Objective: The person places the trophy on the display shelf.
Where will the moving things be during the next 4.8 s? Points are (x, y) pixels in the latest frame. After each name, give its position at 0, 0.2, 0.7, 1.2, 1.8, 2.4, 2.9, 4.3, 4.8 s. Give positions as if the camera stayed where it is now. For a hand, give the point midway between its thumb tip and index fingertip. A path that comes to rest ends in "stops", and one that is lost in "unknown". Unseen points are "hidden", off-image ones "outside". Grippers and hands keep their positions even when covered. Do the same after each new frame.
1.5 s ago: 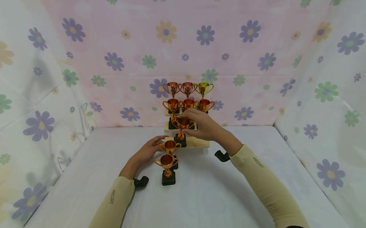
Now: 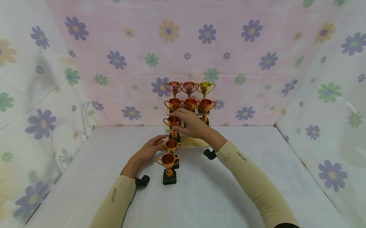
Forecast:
small gold trophy with black base: (172, 152) (172, 152) (172, 152) (172, 152) (172, 152) (172, 152) (172, 152) (179, 149) (185, 142)
right hand: (167, 122) (167, 122) (167, 123) (174, 124) (180, 131) (171, 141) (166, 146) (172, 142) (179, 134)

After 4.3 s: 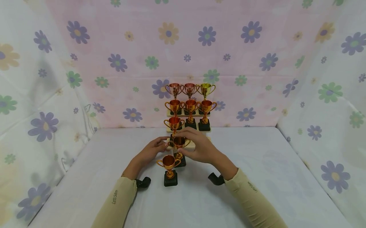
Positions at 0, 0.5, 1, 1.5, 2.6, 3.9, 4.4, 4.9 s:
small gold trophy with black base: (180, 151) (185, 144) (189, 139) (191, 135) (191, 132) stops
right hand: (172, 143) (179, 135) (184, 130) (186, 126) (186, 123) (186, 123) (185, 124) (175, 137)

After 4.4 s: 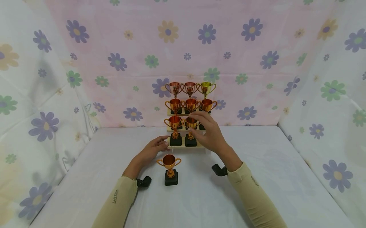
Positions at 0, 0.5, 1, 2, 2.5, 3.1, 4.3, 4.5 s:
small gold trophy with black base: (170, 170) (170, 170) (170, 170) (172, 168) (179, 164) (191, 155) (205, 141) (206, 138)
right hand: (185, 123) (175, 137) (164, 158) (165, 162) (172, 158) (185, 148) (201, 134) (202, 132)

